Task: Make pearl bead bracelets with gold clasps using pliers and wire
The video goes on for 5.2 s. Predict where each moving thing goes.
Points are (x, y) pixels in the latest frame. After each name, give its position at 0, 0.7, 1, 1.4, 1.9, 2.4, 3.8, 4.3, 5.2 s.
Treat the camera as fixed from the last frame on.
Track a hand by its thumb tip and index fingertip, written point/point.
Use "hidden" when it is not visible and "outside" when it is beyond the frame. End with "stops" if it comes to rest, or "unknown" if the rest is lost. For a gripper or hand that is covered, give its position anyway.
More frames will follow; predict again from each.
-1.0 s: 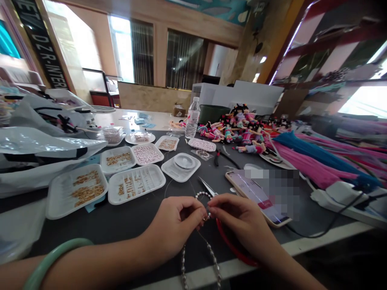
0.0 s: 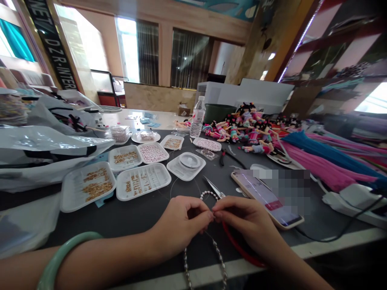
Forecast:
left hand: (214, 214)/(211, 225) (215, 220)/(214, 229) (212, 223)/(214, 229) (212, 222)/(213, 228) (212, 222)/(212, 228) (214, 227)/(214, 233) (219, 226)/(219, 234) (219, 227)/(216, 236) (217, 219)/(215, 228)
right hand: (213, 212)/(211, 212) (214, 218)/(216, 213) (214, 220)/(215, 217) (214, 221)/(211, 214) (214, 219)/(211, 218) (212, 226)/(216, 225) (221, 223)/(216, 219) (219, 226)/(218, 222) (219, 220)/(216, 217)

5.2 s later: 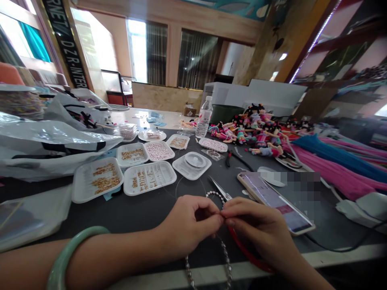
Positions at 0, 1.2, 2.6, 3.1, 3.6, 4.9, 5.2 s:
pearl bead strand on wire: (210, 238) (210, 238) (211, 231) (211, 231) (210, 235) stops
left hand: (223, 219)/(220, 228) (223, 218)/(220, 228) (221, 212)/(218, 219) (222, 213)/(220, 220) (219, 219)/(220, 223) (221, 222)/(225, 226) (219, 219)/(222, 223)
right hand: (226, 220)/(222, 216) (224, 212)/(222, 216) (222, 211)/(221, 208) (219, 212)/(218, 213) (219, 214)/(219, 222) (219, 211)/(224, 225) (221, 208)/(225, 219)

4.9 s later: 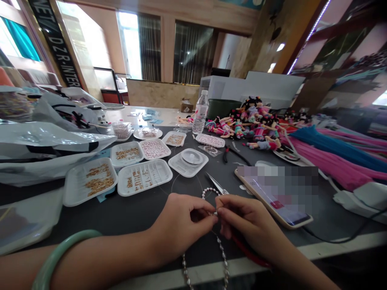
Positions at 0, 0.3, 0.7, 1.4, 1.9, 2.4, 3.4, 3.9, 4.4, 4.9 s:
left hand: (217, 220)/(221, 223) (214, 217)/(218, 220) (215, 214)/(217, 219) (214, 211)/(215, 218) (214, 212)/(216, 220) (219, 211)/(218, 220) (214, 207)/(215, 214) (213, 205)/(214, 214) (216, 207)/(215, 218) (213, 205)/(214, 213)
right hand: (214, 208)/(220, 223) (216, 205)/(221, 216) (216, 205)/(221, 216) (216, 208)/(219, 215) (214, 208)/(219, 218) (215, 209)/(219, 220) (218, 206)/(214, 204) (219, 203)/(210, 197) (220, 201)/(215, 199) (221, 203)/(215, 200)

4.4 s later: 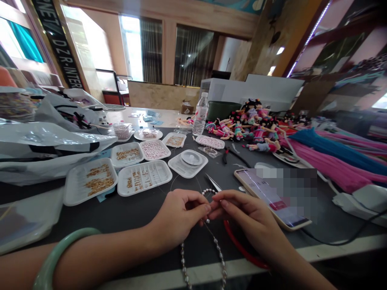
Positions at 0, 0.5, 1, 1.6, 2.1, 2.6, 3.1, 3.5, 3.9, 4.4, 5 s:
small gold clasp with chain: hidden (216, 203) (218, 205) (215, 209) (215, 210) (214, 212) hidden hidden hidden hidden hidden
left hand: (215, 207)/(214, 218) (212, 205)/(213, 214) (214, 209)/(216, 218) (213, 212)/(213, 222) (212, 211)/(212, 222) (212, 214)/(212, 226) (211, 215)/(211, 227) (212, 214)/(211, 226) (213, 215)/(211, 226) (217, 217)/(214, 224) (224, 219)/(218, 220)
right hand: (219, 202)/(213, 200) (219, 203)/(214, 200) (214, 206)/(211, 203) (216, 213)/(209, 213) (215, 213)/(208, 213) (216, 213)/(208, 214) (215, 213)/(207, 214) (217, 213)/(207, 212) (219, 215)/(209, 212) (219, 214)/(206, 209) (223, 209)/(216, 214)

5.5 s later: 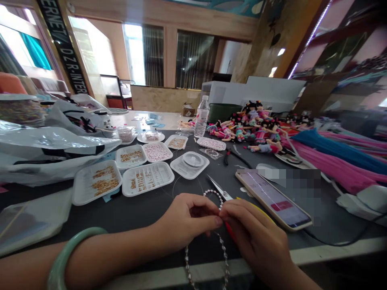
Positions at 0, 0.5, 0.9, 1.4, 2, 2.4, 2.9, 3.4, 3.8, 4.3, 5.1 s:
pearl bead strand on wire: (208, 239) (210, 243) (209, 242) (209, 244) (213, 263) (216, 255) (218, 251) (218, 248) (216, 240) (213, 237) (216, 246)
small gold clasp with chain: hidden hidden hidden hidden hidden hidden (232, 222) (234, 218) (231, 216) (231, 214) (237, 216)
left hand: (226, 223)/(224, 223) (229, 228)/(227, 229) (227, 222)/(225, 224) (227, 230)/(225, 232) (234, 238)/(228, 239) (231, 235)/(229, 235) (233, 235)/(230, 234) (233, 231)/(232, 237) (232, 229)/(234, 241) (231, 229)/(235, 246) (234, 237)/(244, 254)
right hand: (232, 213)/(221, 213) (235, 212)/(229, 219) (237, 213)/(227, 209) (232, 222)/(224, 222) (234, 228)/(225, 233) (233, 220)/(227, 225) (242, 213)/(236, 215) (247, 203)/(243, 205) (249, 200)/(245, 201) (248, 195)/(242, 196) (253, 193)/(247, 195)

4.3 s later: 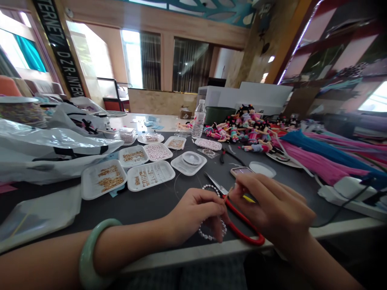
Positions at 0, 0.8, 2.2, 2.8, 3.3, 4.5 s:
small gold clasp with chain: (226, 198) (231, 199) (227, 198) (225, 210) (221, 197) (216, 201)
left hand: (227, 210)/(230, 223) (229, 216)/(237, 229) (228, 208)/(225, 218) (229, 213)/(226, 223) (219, 200)/(222, 202) (214, 200)/(217, 204)
right hand: (240, 182)/(235, 183) (244, 180)/(239, 182) (244, 182)/(239, 183) (234, 190)/(229, 192) (221, 192)/(221, 192) (217, 201)/(217, 202)

